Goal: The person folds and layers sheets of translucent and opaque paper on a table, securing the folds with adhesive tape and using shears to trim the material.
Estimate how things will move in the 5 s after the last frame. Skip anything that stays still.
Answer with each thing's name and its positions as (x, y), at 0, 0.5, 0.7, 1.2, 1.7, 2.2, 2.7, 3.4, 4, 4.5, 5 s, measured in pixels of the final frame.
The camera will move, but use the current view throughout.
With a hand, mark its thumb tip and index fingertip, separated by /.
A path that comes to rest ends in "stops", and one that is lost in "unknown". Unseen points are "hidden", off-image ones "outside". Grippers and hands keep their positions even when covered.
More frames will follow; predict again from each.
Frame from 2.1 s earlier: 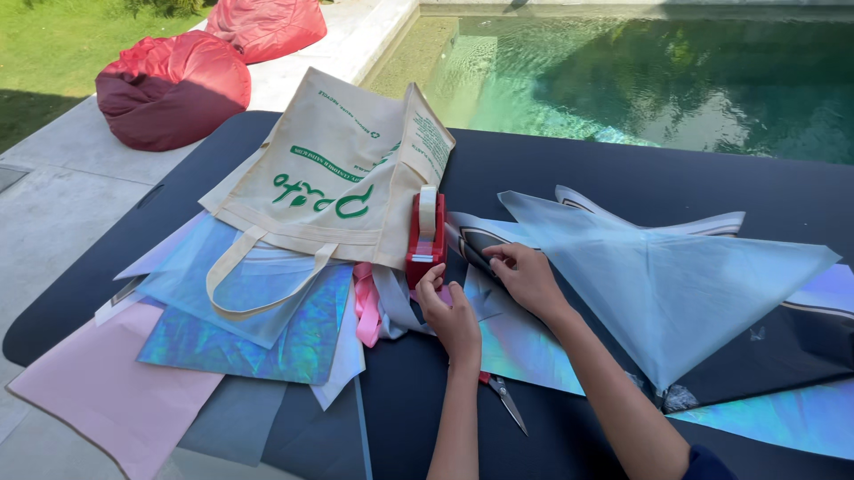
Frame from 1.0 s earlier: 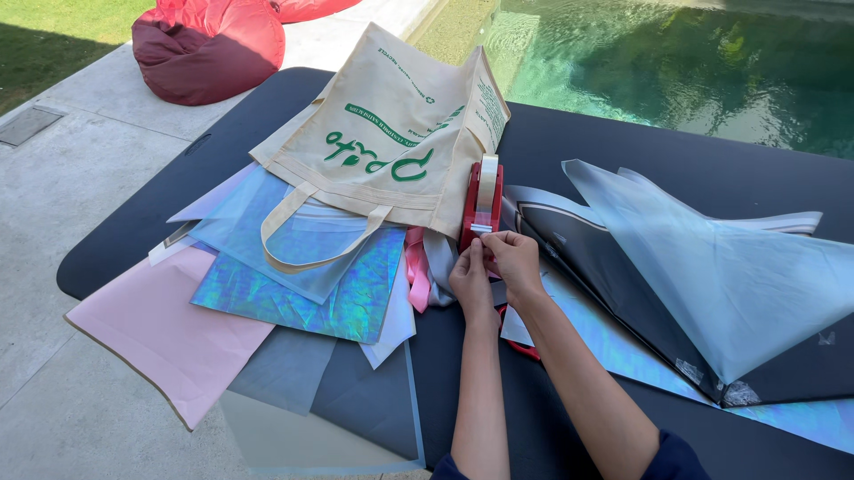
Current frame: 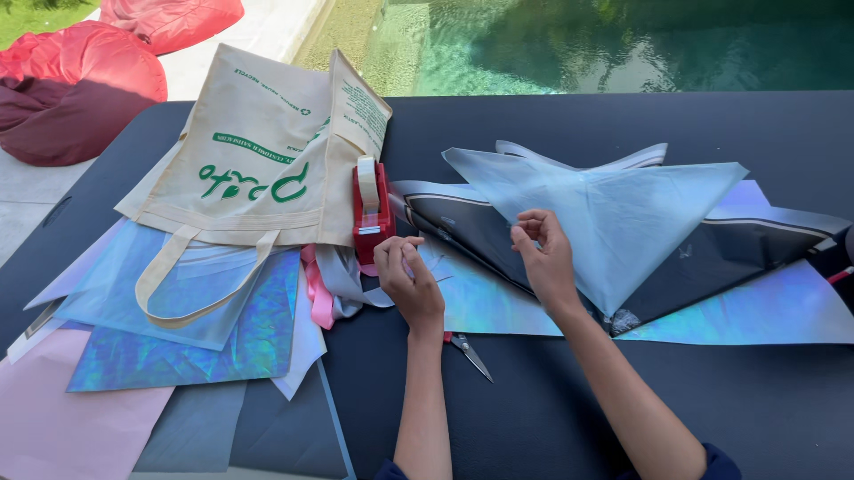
strip of clear tape: (518, 227) (626, 285) (623, 290) (613, 299) (620, 284) (608, 312) (609, 317) stops
left hand: (400, 246)/(422, 242) (598, 281)/(600, 266) (596, 292)/(595, 277) (598, 294)/(593, 275) (602, 295)/(597, 272) (600, 296)/(601, 279) (600, 297)/(601, 280) (609, 304)/(600, 282) (604, 307)/(599, 281) (604, 322)/(600, 281) (605, 314)/(601, 280)
right hand: (520, 225)/(516, 224) (625, 294)/(634, 252) (621, 298)/(626, 254) (611, 306)/(616, 254) (615, 290)/(620, 260) (613, 315)/(608, 307) (614, 328)/(606, 297) (614, 321)/(609, 313) (619, 315)/(618, 306) (608, 324)/(619, 308) (611, 317)/(620, 309)

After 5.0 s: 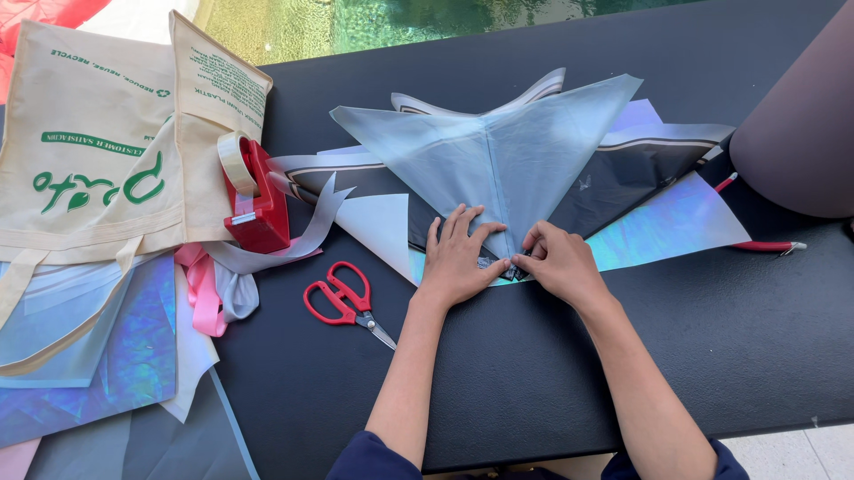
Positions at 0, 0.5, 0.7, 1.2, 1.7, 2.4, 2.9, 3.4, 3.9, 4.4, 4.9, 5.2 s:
left hand: (510, 262)/(505, 228) (503, 261)/(502, 227) (505, 266)/(503, 225) (432, 221)/(446, 201) (399, 230)/(356, 207) (366, 237)/(356, 224) (402, 226)/(385, 199) (379, 236)/(365, 204) (330, 234)/(329, 209) (332, 262)/(320, 242) (309, 264)/(315, 255) (312, 266)/(321, 251)
right hand: (519, 264)/(527, 254) (511, 272)/(522, 256) (512, 270)/(520, 256) (507, 239)/(515, 204) (497, 257)/(504, 221) (500, 232)/(509, 199) (499, 233)/(506, 200) (479, 228)/(486, 197) (316, 209)/(305, 203) (236, 207)/(244, 213) (247, 206)/(265, 209) (246, 220)/(257, 221)

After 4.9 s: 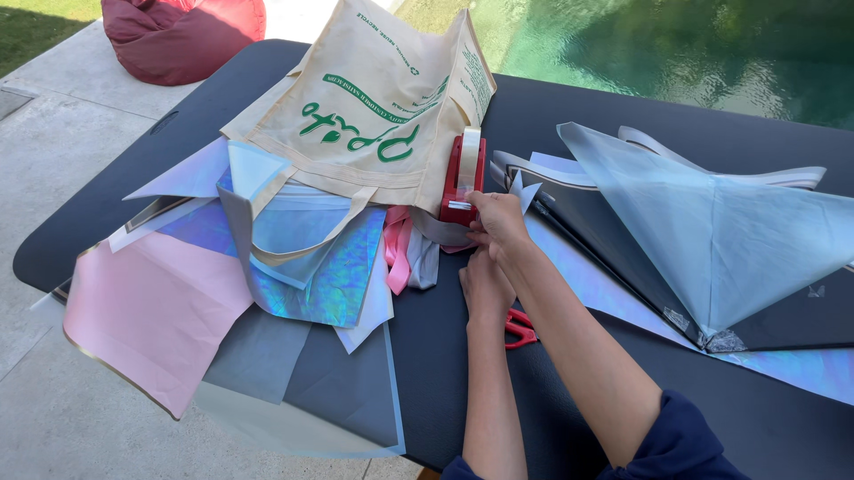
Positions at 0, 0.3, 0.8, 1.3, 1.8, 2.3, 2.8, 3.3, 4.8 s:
strip of clear tape: (462, 199) (460, 211) (466, 223) (474, 226) (591, 251) (562, 247) (558, 246) (553, 242) (545, 241)
left hand: (497, 267)/(504, 261) (493, 268)/(506, 259) (502, 265)/(507, 263) (507, 270)/(513, 259) (545, 263)/(571, 241) (556, 237)/(561, 238) (549, 245)/(549, 252) (541, 238)/(543, 247) (538, 241)/(539, 239)
right hand: (468, 195)/(472, 202) (462, 207)/(467, 211) (466, 218)/(465, 222) (479, 223)/(477, 223) (597, 259)/(596, 240) (569, 251)/(566, 242) (572, 251)/(567, 238) (574, 254)/(572, 229) (581, 260)/(552, 243)

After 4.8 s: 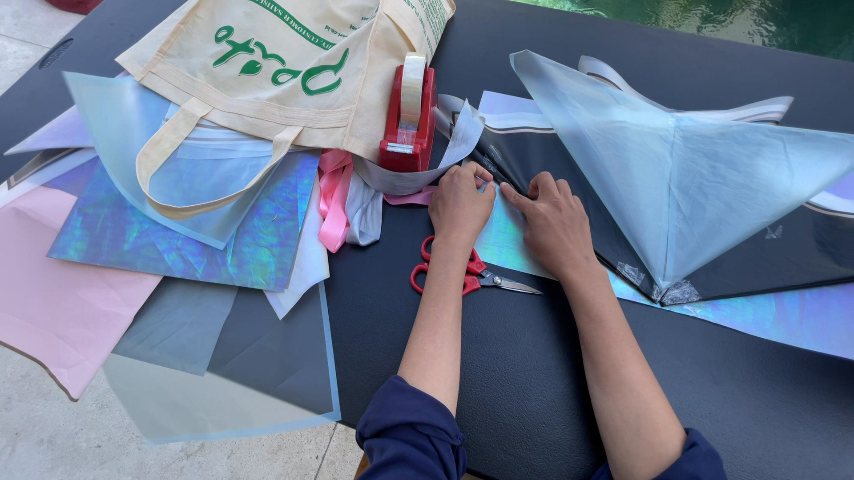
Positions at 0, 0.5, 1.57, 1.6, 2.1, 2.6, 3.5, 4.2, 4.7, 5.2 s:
strip of clear tape: hidden hidden hidden hidden (405, 138) (406, 164) (602, 192) (851, 273) (840, 275) (826, 278)
left hand: (487, 187)/(489, 184) (489, 190)/(493, 185) (383, 189)/(390, 166) (381, 189)/(391, 165) (374, 177)/(401, 164) (408, 166)/(413, 170) (538, 199)/(537, 196) (785, 282)/(784, 257) (797, 278)/(782, 261) (793, 268)/(780, 258)
right hand: (532, 207)/(503, 189) (541, 210)/(509, 194) (427, 144)/(420, 141) (420, 140)/(415, 141) (403, 131)/(408, 136) (401, 161)/(399, 166) (610, 193)/(602, 189) outside (852, 283)/(848, 277) (841, 283)/(839, 283)

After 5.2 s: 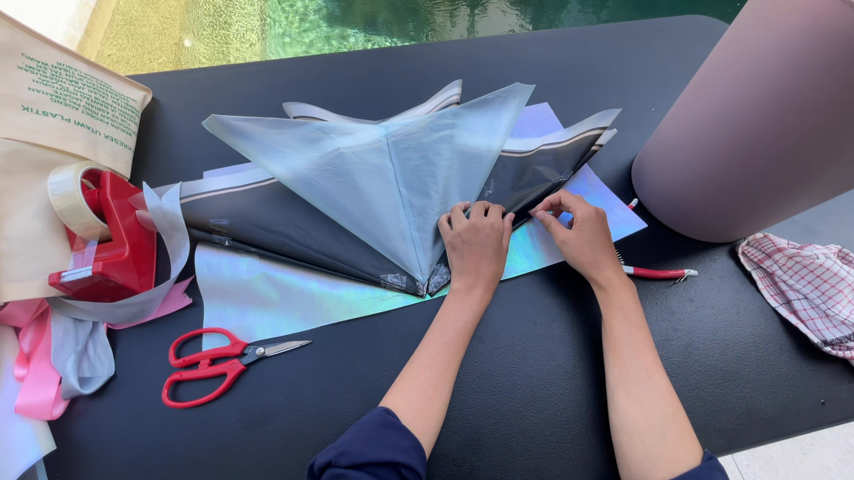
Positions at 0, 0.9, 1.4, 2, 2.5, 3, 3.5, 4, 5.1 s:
left hand: (506, 216)/(497, 211) (502, 239)/(522, 225) (501, 237)/(517, 220) (510, 236)/(520, 225) (506, 237)/(517, 223) (503, 238)/(517, 222) (467, 198)/(474, 189) (367, 208)/(358, 175) (335, 221)/(345, 204)
right hand: (537, 214)/(537, 214) (544, 216)/(539, 214) (543, 213)/(543, 219) (535, 210)/(538, 218) (526, 216)/(539, 226) (531, 211)/(560, 207) (534, 215)/(549, 203) (434, 248)/(426, 220) (403, 263)/(383, 252)

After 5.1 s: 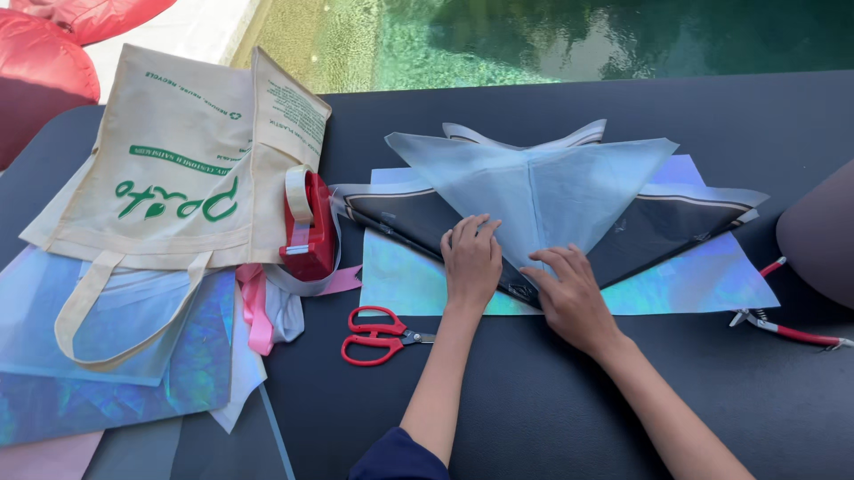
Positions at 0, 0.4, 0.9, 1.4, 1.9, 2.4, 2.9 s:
red-handled scissors: (394, 337) (394, 337) (435, 310) (466, 185) (435, 154) (418, 144) (424, 142)
left hand: (489, 238)/(497, 224) (427, 253)/(429, 245) (417, 251)/(421, 245) (502, 258)/(492, 232) (500, 264)/(489, 238) (500, 263)/(488, 237) (529, 249)/(506, 218)
right hand: (544, 283)/(527, 270) (429, 337)/(441, 323) (476, 293)/(473, 299) (504, 194)/(499, 192) (465, 171)/(459, 163) (451, 171)/(451, 160) (567, 215)/(579, 195)

